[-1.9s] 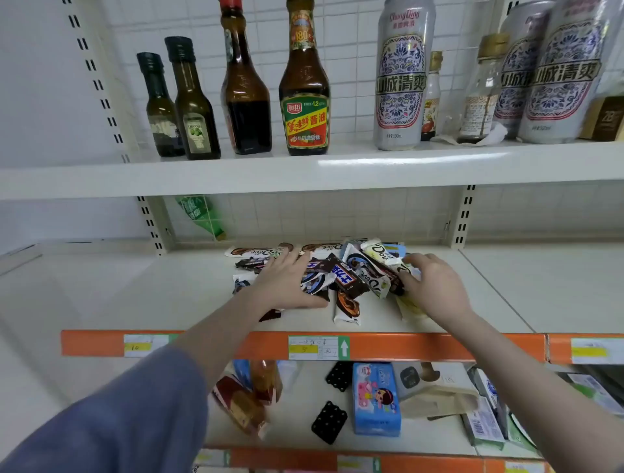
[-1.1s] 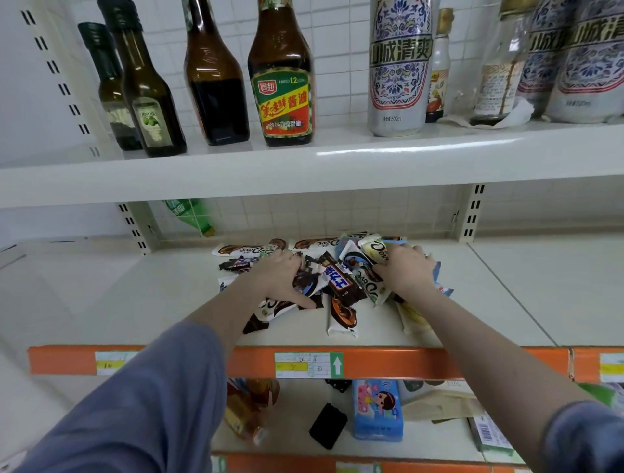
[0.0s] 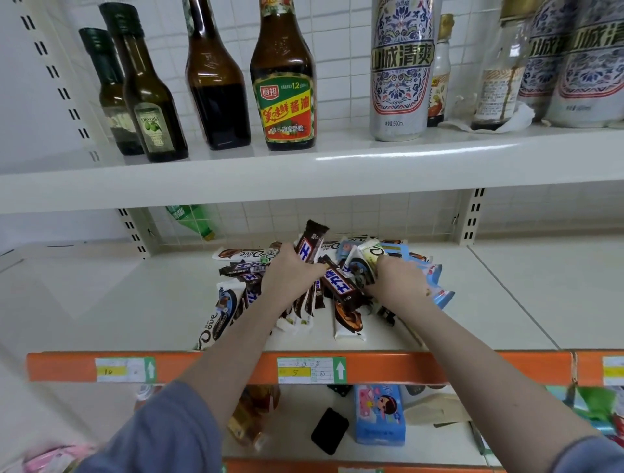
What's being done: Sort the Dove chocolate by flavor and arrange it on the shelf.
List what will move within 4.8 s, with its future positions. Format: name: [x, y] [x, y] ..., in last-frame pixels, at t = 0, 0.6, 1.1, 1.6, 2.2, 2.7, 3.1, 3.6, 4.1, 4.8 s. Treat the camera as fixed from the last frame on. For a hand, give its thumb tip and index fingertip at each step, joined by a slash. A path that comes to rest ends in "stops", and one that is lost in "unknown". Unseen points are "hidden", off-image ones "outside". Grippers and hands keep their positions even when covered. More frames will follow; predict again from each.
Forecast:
white and blue Dove chocolate bar: [361, 272] [401, 288] outside outside outside [582, 274] [557, 270] [500, 245] [500, 246] [492, 246]
white and blue Dove chocolate bar: [307, 302] [335, 313] [550, 333] outside [623, 305] [601, 301] [565, 300] [546, 298] [551, 295] outside
white and blue Dove chocolate bar: [295, 305] [321, 320] [532, 341] outside [613, 316] [589, 312] [554, 310] [537, 308] [540, 305] [623, 294]
brown Snickers bar: [306, 250] [303, 271] [531, 280] outside [614, 257] [590, 257] [554, 264] [530, 273] [534, 274] [617, 273]
left hand: [322, 269]/[306, 259] [338, 288]/[329, 274] [558, 296]/[529, 291] outside [618, 270]/[595, 264] [597, 268]/[575, 262] [566, 276]/[548, 273] [553, 281]/[526, 282] [549, 281]/[536, 278] outside/[610, 261]
right hand: [375, 277]/[382, 272] [426, 290]/[427, 293] outside outside outside outside/[610, 259] [610, 277]/[601, 257] [538, 246]/[532, 240] [538, 243]/[528, 236] outside

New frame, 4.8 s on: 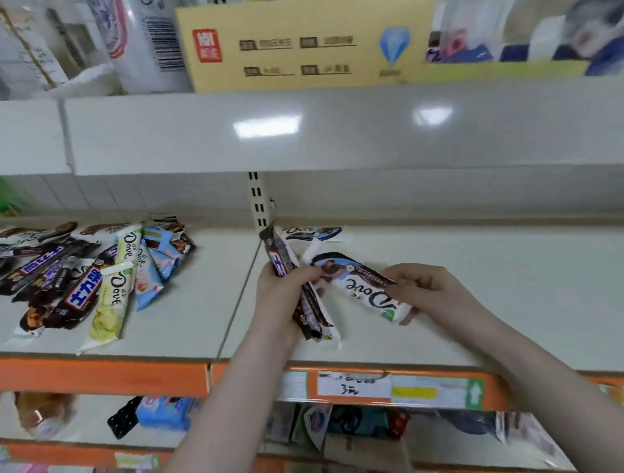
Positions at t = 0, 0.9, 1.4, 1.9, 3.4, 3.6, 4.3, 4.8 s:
white and blue Dove chocolate bar: [359, 285] [397, 261] [311, 243] stops
white and blue Dove chocolate bar: [312, 297] [310, 309] [263, 315] [261, 313] [437, 307] [487, 297] [438, 296] [314, 273]
brown Snickers bar: [287, 276] [289, 288] [236, 302] [235, 298] [424, 291] [460, 296] [384, 298] [233, 298]
left hand: [322, 272]/[314, 260] [320, 280]/[310, 279] [266, 281]/[257, 289] [264, 281]/[258, 292] [450, 299]/[444, 287] [491, 304]/[479, 288] [418, 297]/[400, 285] [248, 276]/[248, 273]
right hand: [384, 290]/[370, 283] [397, 251]/[397, 241] [309, 235]/[308, 237] [316, 253]/[312, 239] [477, 278]/[464, 273] [531, 274]/[531, 273] [463, 313]/[444, 274] [342, 281]/[340, 261]

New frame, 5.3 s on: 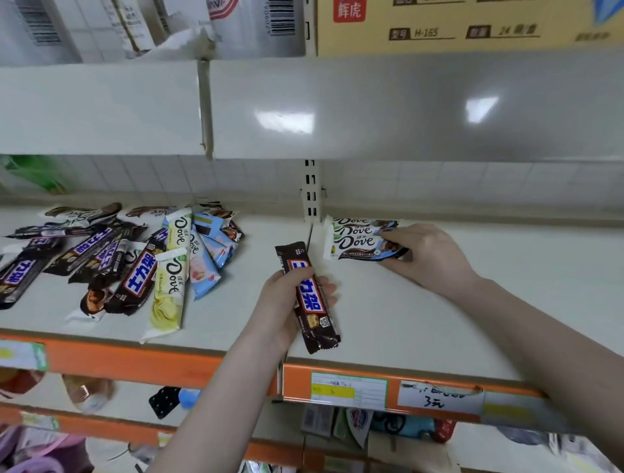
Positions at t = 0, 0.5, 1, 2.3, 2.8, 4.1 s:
brown Snickers bar: [308, 295] [315, 296] [377, 305] [451, 231] [442, 229] [454, 229]
left hand: [318, 273]/[323, 269] [314, 275]/[324, 272] [395, 296]/[405, 286] [479, 296]/[443, 281] [476, 296]/[442, 279] [101, 289]/[80, 271]
right hand: [386, 256]/[386, 238] [378, 257]/[379, 238] [420, 254]/[411, 248] [472, 233]/[460, 221] [465, 233]/[458, 230] [165, 291]/[187, 269]

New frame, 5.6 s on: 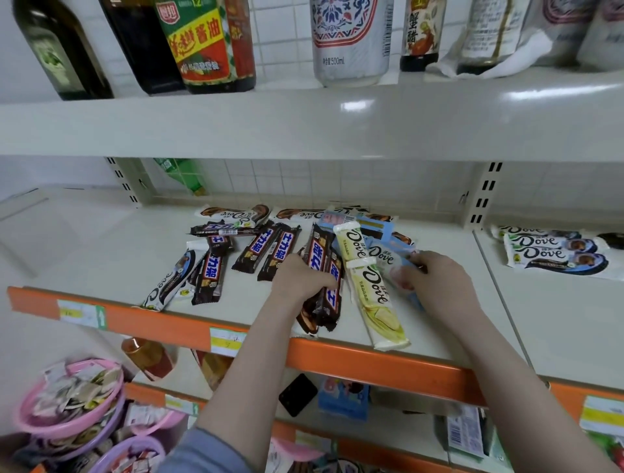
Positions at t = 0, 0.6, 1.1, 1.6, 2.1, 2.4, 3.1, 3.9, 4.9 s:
light blue and pink Dove bar: [393, 265] [405, 271] [497, 286] outside outside outside outside outside outside
brown Snickers bar: [331, 281] [317, 272] [393, 286] outside outside outside outside outside outside
brown Snickers bar: [316, 256] [281, 268] [355, 280] outside outside outside outside outside outside
white and orange Dove chocolate bar: [308, 320] [317, 320] [420, 359] outside outside outside outside outside outside
left hand: [336, 286]/[318, 273] [320, 277]/[317, 267] [408, 296]/[384, 264] outside outside outside outside outside outside
right hand: [399, 265]/[396, 269] [415, 277]/[413, 272] [504, 311]/[507, 281] outside outside outside outside outside outside

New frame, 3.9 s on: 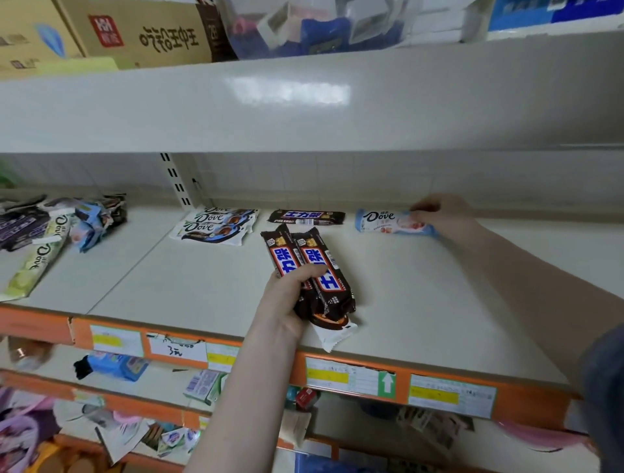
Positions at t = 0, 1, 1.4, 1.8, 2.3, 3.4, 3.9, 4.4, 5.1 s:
light blue and pink Dove bar: [394, 222] [381, 221] [393, 221] stops
brown Snickers bar: [324, 272] [333, 270] [359, 290] [368, 263] [316, 267] [316, 224] [295, 223] stops
brown Snickers bar: [287, 264] [294, 257] [327, 259] [303, 262] [235, 247] [211, 256] [228, 264] [246, 254] [288, 233]
white and orange Dove chocolate bar: [331, 323] [317, 317] [321, 329] [315, 328] [235, 303] [201, 297] [183, 310] [182, 289] [193, 283]
left hand: [330, 276]/[323, 262] [325, 265]/[319, 253] [356, 278]/[352, 261] [336, 286]/[324, 263] [264, 257]/[260, 246] [222, 247]/[235, 248] [229, 248]/[237, 249] [229, 257]/[232, 244] [212, 250]/[225, 247]
right hand: [408, 215]/[409, 210] [394, 215]/[395, 212] [369, 251]/[364, 241] [398, 244]/[399, 229] [316, 285]/[306, 254] [310, 233]/[312, 213] [276, 220]/[278, 208] [282, 247]/[282, 239] [298, 234]/[302, 222]

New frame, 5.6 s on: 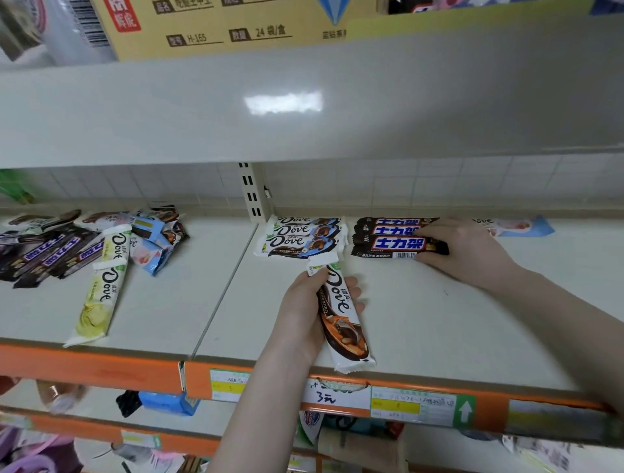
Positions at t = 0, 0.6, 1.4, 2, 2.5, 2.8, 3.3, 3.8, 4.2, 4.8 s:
white and orange Dove chocolate bar: [340, 312] [375, 310] outside [595, 241] [552, 226] [551, 227] [565, 224] [565, 224] hidden hidden
left hand: [329, 272]/[342, 267] [394, 277]/[404, 278] outside [611, 272]/[579, 252] [608, 286]/[565, 274] [606, 285]/[564, 271] [524, 308]/[474, 286] [232, 369]/[206, 342] [80, 321]/[55, 305] [139, 265]/[98, 260]
right hand: [418, 254]/[418, 233] [453, 237]/[442, 227] outside outside [612, 234]/[611, 229] [616, 232]/[601, 227] [614, 308]/[589, 279] [313, 342]/[321, 308] [172, 292]/[186, 269] [150, 232]/[164, 217]

